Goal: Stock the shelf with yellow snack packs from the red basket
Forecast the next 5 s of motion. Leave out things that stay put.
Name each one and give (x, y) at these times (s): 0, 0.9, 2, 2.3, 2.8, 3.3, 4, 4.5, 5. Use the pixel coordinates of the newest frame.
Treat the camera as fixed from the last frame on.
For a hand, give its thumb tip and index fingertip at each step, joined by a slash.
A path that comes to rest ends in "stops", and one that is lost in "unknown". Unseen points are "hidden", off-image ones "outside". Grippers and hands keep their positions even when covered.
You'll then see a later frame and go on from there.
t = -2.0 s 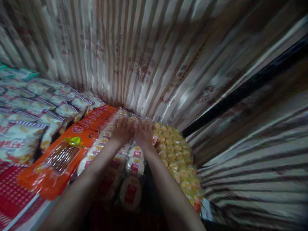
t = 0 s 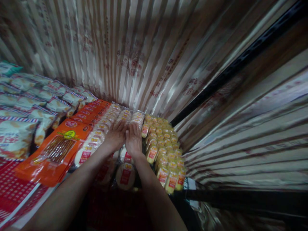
left hand: (126, 134)/(128, 126) (133, 136)/(133, 128) (129, 136)/(130, 128) (126, 134)/(126, 127) (125, 135)/(126, 125) (106, 166)/(101, 152) (109, 161)/(105, 146) stops
right hand: (129, 131)/(131, 125) (137, 133)/(139, 128) (135, 162)/(140, 149) (122, 167)/(125, 154) (121, 162)/(127, 149) (121, 162)/(124, 148) (119, 162)/(123, 149) (115, 164)/(123, 148) (115, 164)/(122, 149)

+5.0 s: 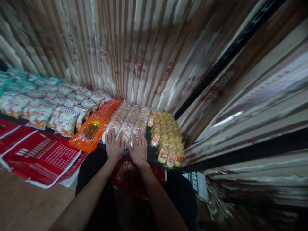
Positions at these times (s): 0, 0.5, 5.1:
left hand: (123, 140)/(122, 131) (121, 142)/(120, 132) (134, 174)/(135, 171)
right hand: (128, 143)/(132, 134) (133, 144)/(136, 135) (140, 177)/(141, 176)

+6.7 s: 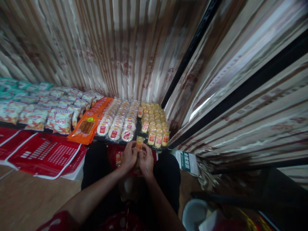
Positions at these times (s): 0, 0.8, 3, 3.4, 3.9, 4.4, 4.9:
yellow snack pack: (140, 143) (141, 131) (141, 111) stops
left hand: (134, 149)/(137, 143) (139, 134)/(140, 129) (138, 113)/(140, 110) (139, 114)/(141, 108) (139, 114)/(140, 107) (139, 114)/(141, 113) (138, 114)/(140, 115)
right hand: (141, 150)/(142, 144) (140, 136)/(144, 129) unknown

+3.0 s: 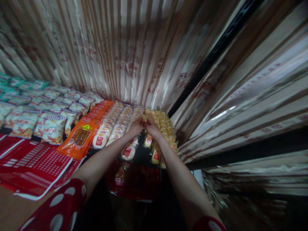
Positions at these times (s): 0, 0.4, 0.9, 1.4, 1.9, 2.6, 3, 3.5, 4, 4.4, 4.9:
left hand: (142, 124)/(144, 120) (142, 124)/(145, 117) (142, 124)/(144, 116) (143, 124)/(145, 122) (141, 124)/(144, 124) (142, 128)/(145, 122) (145, 137)/(149, 132) (148, 143)/(149, 134) (142, 153)/(142, 140) (135, 153)/(134, 141) (135, 152)/(133, 140)

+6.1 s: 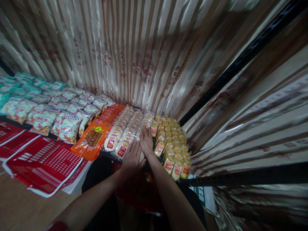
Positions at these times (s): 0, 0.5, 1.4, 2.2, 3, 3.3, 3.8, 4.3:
left hand: (145, 159)/(142, 146) (146, 160)/(144, 148) (145, 158)/(144, 147) (144, 157)/(145, 147) (147, 158)/(146, 151) (144, 157)/(144, 149) (143, 158)/(144, 149) (142, 157)/(142, 145)
right hand: (142, 133)/(144, 127) (145, 131)/(147, 126) (140, 125)/(143, 119) (139, 120)/(142, 116) (148, 132)/(150, 127) (146, 134)/(149, 130) (146, 133)/(150, 130) (147, 135)/(151, 130)

